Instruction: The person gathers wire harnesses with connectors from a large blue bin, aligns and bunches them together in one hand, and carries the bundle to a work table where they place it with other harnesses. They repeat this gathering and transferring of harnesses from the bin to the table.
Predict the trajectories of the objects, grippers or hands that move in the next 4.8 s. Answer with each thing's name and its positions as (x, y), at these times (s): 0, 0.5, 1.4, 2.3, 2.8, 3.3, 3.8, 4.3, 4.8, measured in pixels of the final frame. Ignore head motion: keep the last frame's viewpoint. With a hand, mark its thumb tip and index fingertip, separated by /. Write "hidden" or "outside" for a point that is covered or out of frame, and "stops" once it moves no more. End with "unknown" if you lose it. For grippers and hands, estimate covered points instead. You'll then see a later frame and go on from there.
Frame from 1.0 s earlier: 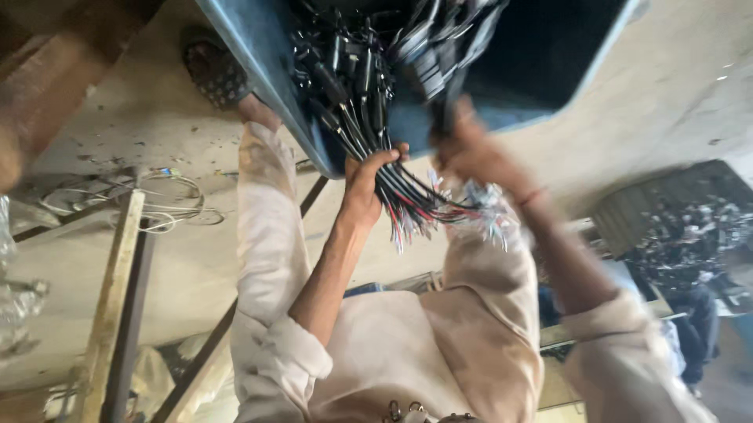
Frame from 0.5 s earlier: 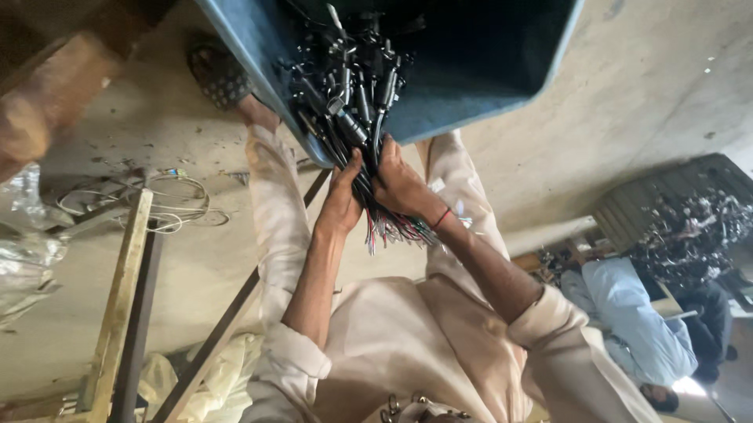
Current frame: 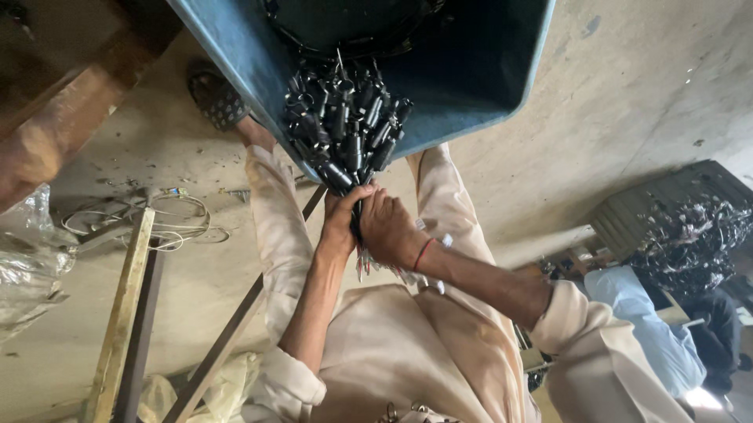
large bundle of black wire harnesses: (351, 159) (332, 205) (326, 229) (322, 233) (322, 220) (325, 215) (319, 220) (291, 241) outside
small bunch of black wire harnesses: (365, 47) (377, 45) (360, 61) (366, 76) (367, 87) (363, 89) (470, 77) (429, 97) outside
left hand: (367, 188)/(368, 178) (331, 261)/(349, 255) (322, 282)/(341, 279) (316, 288)/(334, 280) (319, 268)/(334, 257) (325, 257)/(339, 249) (327, 258)/(339, 243) (304, 274)/(320, 263) outside
right hand: (374, 233)/(374, 192) (412, 40)/(404, 28) (385, 71)/(370, 40) (399, 75)/(404, 71) (385, 104)/(389, 96) (380, 92)/(381, 84) (443, 131)/(446, 129) (408, 119)/(420, 133) (289, 406)/(309, 386)

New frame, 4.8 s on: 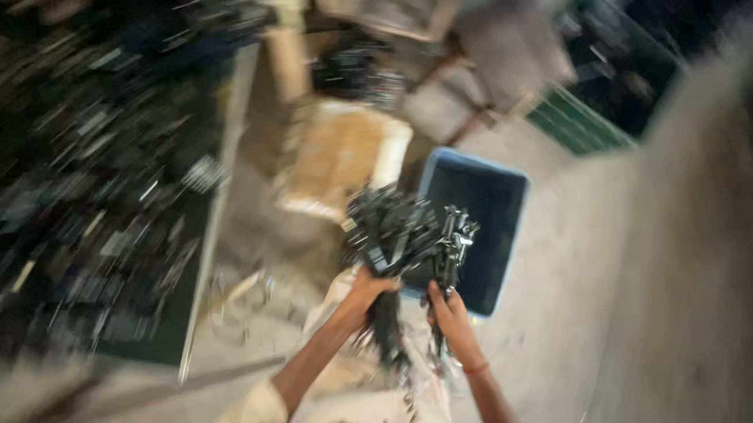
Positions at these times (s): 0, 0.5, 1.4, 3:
large bundle of black wire harnesses: (386, 253) (358, 270) outside outside
small bunch of black wire harnesses: (449, 261) (396, 260) hidden hidden
left hand: (394, 287)/(395, 269) (377, 287)/(377, 274) unknown
right hand: (435, 284)/(432, 294) (380, 303)/(387, 279) outside unknown

